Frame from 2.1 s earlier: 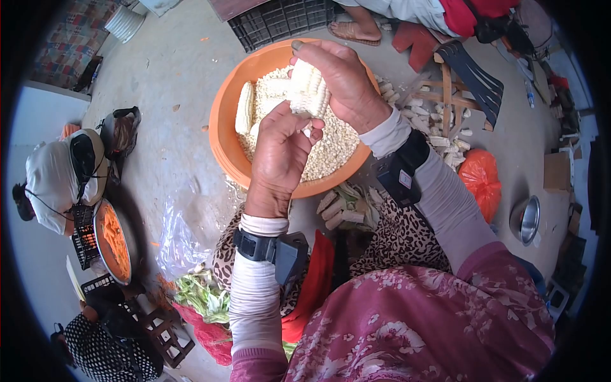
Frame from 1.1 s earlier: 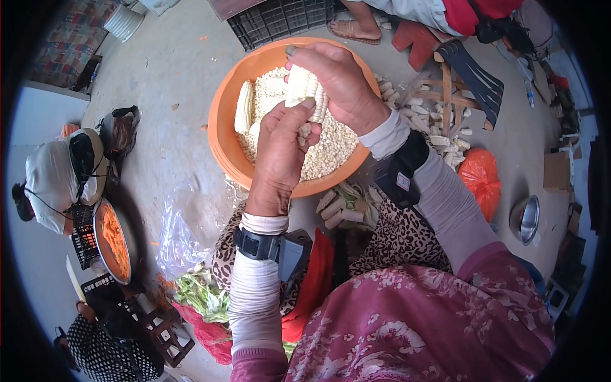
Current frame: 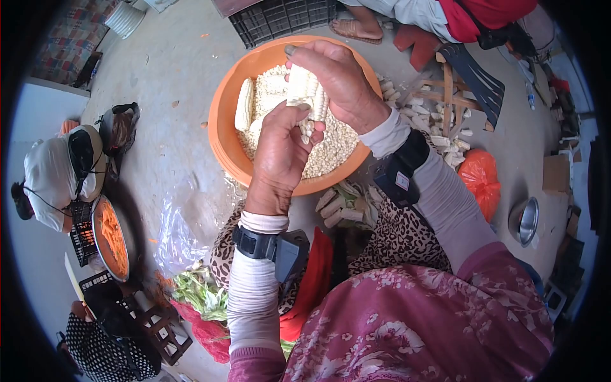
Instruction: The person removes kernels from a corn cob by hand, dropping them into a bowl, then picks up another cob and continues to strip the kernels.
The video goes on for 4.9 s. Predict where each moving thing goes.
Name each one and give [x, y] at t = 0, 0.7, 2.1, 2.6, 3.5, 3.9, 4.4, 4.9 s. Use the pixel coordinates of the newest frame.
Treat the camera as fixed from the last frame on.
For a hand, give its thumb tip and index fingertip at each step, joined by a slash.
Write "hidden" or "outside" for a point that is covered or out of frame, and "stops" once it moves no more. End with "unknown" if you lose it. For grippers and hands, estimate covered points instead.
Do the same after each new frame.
left hand: [302, 110]/[309, 101] [300, 105]/[309, 101] [295, 90]/[314, 95] [284, 89]/[310, 89] [282, 87]/[315, 94] [297, 91]/[317, 98] [301, 97]/[316, 98] [277, 88]/[314, 92]
right hand: [295, 54]/[292, 60] [297, 55]/[292, 59] [304, 46]/[297, 53] [303, 44]/[297, 53] [305, 42]/[298, 52] [309, 43]/[302, 48] [305, 44]/[299, 49] [307, 39]/[302, 46]

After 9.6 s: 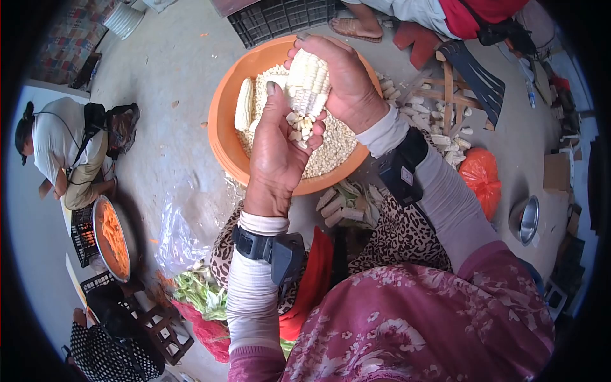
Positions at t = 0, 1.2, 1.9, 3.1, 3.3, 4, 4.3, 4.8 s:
left hand: [277, 86]/[310, 90] [281, 89]/[312, 90] [284, 86]/[311, 92] [282, 87]/[311, 89] [278, 86]/[311, 88] [302, 89]/[318, 96] [301, 87]/[317, 96] [314, 90]/[321, 102]

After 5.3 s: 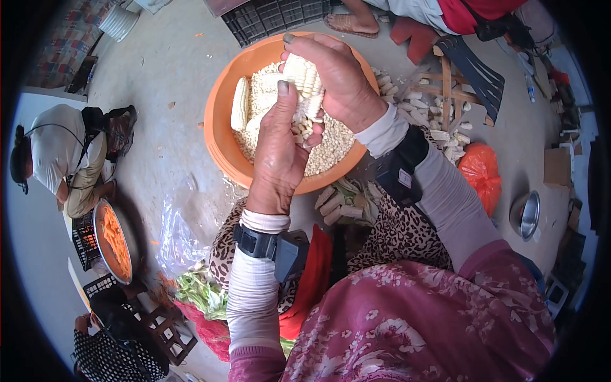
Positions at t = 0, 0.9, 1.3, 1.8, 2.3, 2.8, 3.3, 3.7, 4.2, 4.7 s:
left hand: [285, 85]/[311, 88] [284, 82]/[307, 86] [285, 83]/[306, 85] [269, 82]/[308, 90] [302, 82]/[303, 85] [272, 84]/[296, 85] [310, 76]/[310, 80] [263, 71]/[301, 82] [283, 70]/[309, 81] [282, 73]/[311, 77]
right hand: [297, 40]/[290, 48] [294, 42]/[287, 48] [293, 42]/[288, 48] [298, 39]/[294, 48] [299, 40]/[293, 46] [301, 37]/[298, 45] [304, 35]/[295, 41] [301, 33]/[293, 41] [294, 34]/[292, 43] [304, 30]/[292, 38]

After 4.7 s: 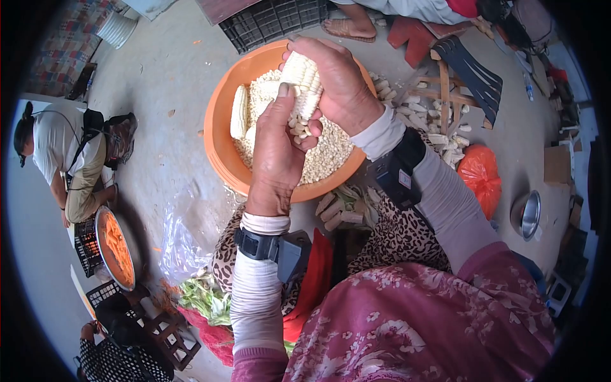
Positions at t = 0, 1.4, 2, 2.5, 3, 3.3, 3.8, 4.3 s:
partly shelled white corn cob: [302, 84] [297, 90] [295, 89] [295, 88] [288, 90] [292, 89] [294, 90] [287, 91]
left hand: [280, 86]/[309, 89] [274, 95]/[301, 92] [257, 87]/[296, 88] [257, 87]/[292, 88] [284, 88]/[296, 98] [276, 88]/[301, 97] [273, 93]/[295, 94] [287, 87]/[297, 95]
right hand: [300, 41]/[289, 50] [291, 46]/[285, 54] [290, 47]/[283, 54] [291, 46]/[286, 54] [286, 48]/[280, 56] stops

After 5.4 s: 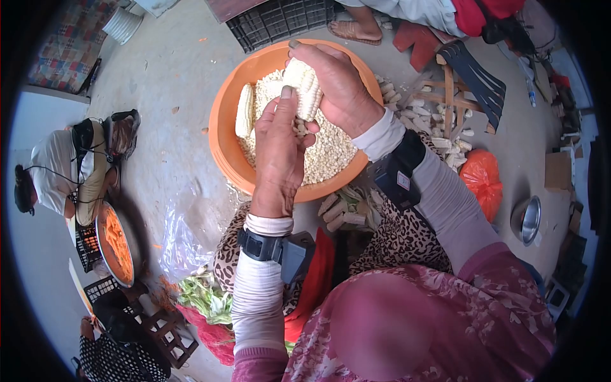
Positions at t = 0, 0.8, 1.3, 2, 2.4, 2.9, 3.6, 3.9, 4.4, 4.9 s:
left hand: [285, 88]/[304, 95] [273, 85]/[302, 89] [290, 94]/[305, 93] [291, 90]/[306, 94] [279, 86]/[305, 91] [260, 87]/[296, 84] [272, 89]/[297, 84] [271, 91]/[293, 89] [281, 94]/[296, 87] [272, 90]/[296, 85]
right hand: [299, 48]/[292, 55] [296, 50]/[292, 57] [299, 46]/[295, 56] [298, 44]/[293, 53] [293, 52]/[288, 55] [294, 46]/[290, 55] [290, 53]/[285, 56] stops

